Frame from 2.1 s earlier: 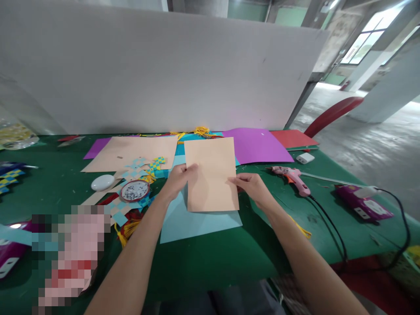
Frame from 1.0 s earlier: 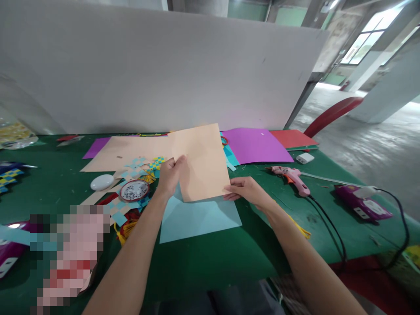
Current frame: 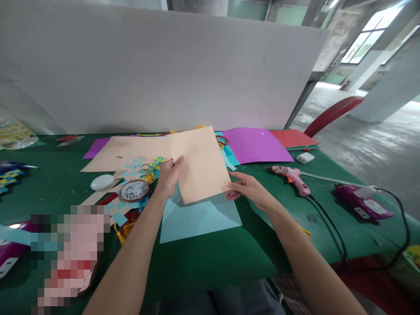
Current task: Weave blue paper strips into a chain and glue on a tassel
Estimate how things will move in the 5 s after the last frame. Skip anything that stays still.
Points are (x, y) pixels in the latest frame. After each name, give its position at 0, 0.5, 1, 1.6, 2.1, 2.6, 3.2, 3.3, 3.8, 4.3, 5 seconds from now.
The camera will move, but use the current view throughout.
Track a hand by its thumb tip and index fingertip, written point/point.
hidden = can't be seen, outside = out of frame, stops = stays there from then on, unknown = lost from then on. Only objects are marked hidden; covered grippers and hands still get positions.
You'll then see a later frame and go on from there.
folded peach paper sheet: (199, 165) (211, 176) (224, 162) (230, 158) (231, 158) (230, 159) (231, 159) (229, 155) (235, 145) (239, 149) (233, 148)
left hand: (185, 159)/(182, 167) (199, 165)/(198, 171) (206, 174)/(204, 180) (207, 178)/(204, 181) (209, 178)/(205, 183) (209, 179)/(206, 184) (208, 177)/(205, 181) (203, 171)/(202, 175) (214, 177)/(214, 175) (218, 183)/(217, 187) (212, 181)/(210, 187)
right hand: (228, 184)/(224, 175) (229, 180)/(226, 183) (240, 170)/(235, 170) (244, 167)/(240, 169) (246, 166)/(242, 169) (246, 167)/(242, 169) (244, 167)/(240, 170) (241, 169)/(238, 172) (234, 172)/(232, 175) (223, 183)/(222, 181) (233, 177)/(231, 180)

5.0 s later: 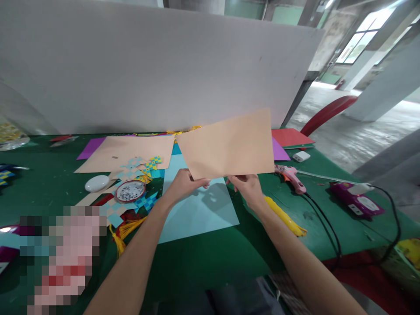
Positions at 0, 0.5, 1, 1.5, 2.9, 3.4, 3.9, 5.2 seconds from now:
folded peach paper sheet: (230, 147) (214, 144) (215, 145) (205, 163) (208, 198) (210, 194) (211, 192) (213, 206)
left hand: (209, 180)/(207, 187) (197, 176)/(195, 181) (192, 176)/(191, 179) (183, 164)/(183, 164) (188, 175)/(188, 174) (185, 169)/(185, 171) (184, 168)/(184, 168) (196, 174)/(187, 181)
right hand: (230, 177)/(228, 180) (244, 169)/(244, 168) (248, 168)/(251, 171) (232, 182)/(235, 187) unknown

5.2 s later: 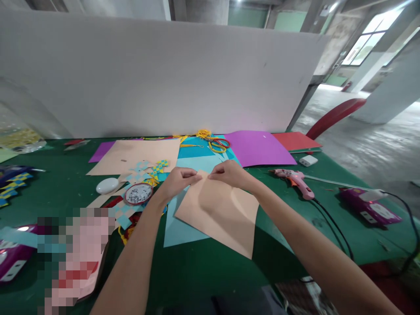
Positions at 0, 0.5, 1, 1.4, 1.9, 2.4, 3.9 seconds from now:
folded peach paper sheet: (220, 210) (217, 211) (215, 197) (216, 193) (211, 202) stops
left hand: (203, 177)/(194, 185) (200, 173)/(194, 180) (191, 169)/(188, 172) (195, 172)/(192, 175) (206, 179)/(201, 165) (215, 188)/(206, 176) (190, 213)/(191, 210)
right hand: (211, 176)/(215, 182) (210, 172)/(216, 180) (224, 162)/(224, 168) (229, 161)/(226, 167) (226, 171)/(225, 178) (225, 175)/(223, 178) (226, 175)/(225, 179)

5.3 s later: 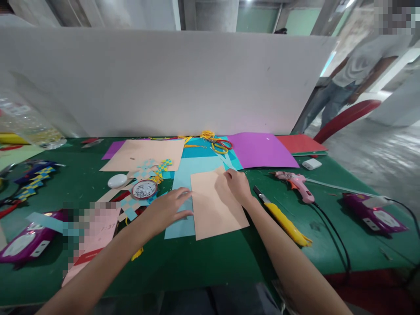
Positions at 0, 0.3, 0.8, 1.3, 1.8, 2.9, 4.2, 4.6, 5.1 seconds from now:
folded peach paper sheet: (217, 202) (217, 202) (217, 202) (217, 201) (217, 202) (217, 202) (217, 203) (217, 198) (209, 178)
left hand: (194, 212)/(194, 194) (202, 218)/(197, 205) (197, 213)/(194, 203) (200, 213)/(193, 191) (199, 218)/(193, 193) (201, 216)/(195, 199) (202, 252)/(196, 252) (199, 183)/(195, 173) (191, 181)/(190, 177)
right hand: (227, 174)/(226, 177) (228, 175)/(227, 177) (228, 175)/(227, 178) (229, 175)/(227, 177) (228, 175)/(228, 177) (228, 175)/(228, 177) (229, 175)/(227, 177) (229, 170)/(226, 174) (239, 157)/(233, 162)

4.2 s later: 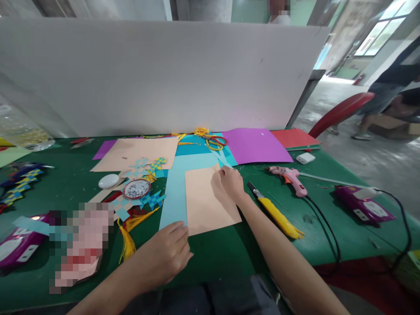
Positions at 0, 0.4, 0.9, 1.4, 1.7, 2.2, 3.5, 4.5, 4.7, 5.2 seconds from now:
folded peach paper sheet: (211, 200) (210, 195) (201, 176) (195, 195) (202, 190) (200, 160) (202, 164) (196, 174) stops
left hand: (193, 251)/(188, 250) (191, 181)/(187, 171) (183, 180)/(182, 175) (179, 171)/(186, 173) (191, 159)/(197, 153) (191, 173)/(193, 171) (196, 187)/(195, 178) (184, 187)/(180, 173) stops
right hand: (222, 172)/(221, 174) (222, 167)/(219, 171) (231, 154)/(226, 159) (227, 155)/(219, 155) (219, 174)/(219, 176) (224, 160)/(223, 162) (217, 169)/(218, 169) (186, 193)/(185, 181) (185, 196)/(188, 181) (203, 194)/(203, 179)

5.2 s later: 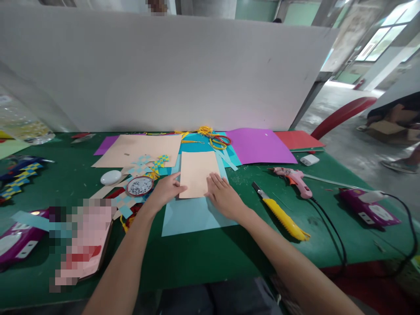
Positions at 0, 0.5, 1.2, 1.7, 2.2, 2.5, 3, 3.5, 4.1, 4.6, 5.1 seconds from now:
left hand: (188, 187)/(182, 172) (187, 189)/(183, 174) (182, 195)/(181, 179) (183, 196)/(184, 181) (183, 196)/(185, 182) (183, 197)/(187, 185) (182, 197)/(185, 181) (183, 196)/(185, 181) (182, 197)/(185, 183) stops
right hand: (207, 192)/(208, 178) (206, 192)/(207, 177) (207, 220)/(205, 198) (219, 223)/(215, 203) (223, 216)/(217, 202) (224, 214)/(218, 203) (223, 211)/(218, 207) (229, 207)/(219, 205) (224, 203)/(223, 206) (218, 187)/(215, 188) (216, 190)/(214, 175)

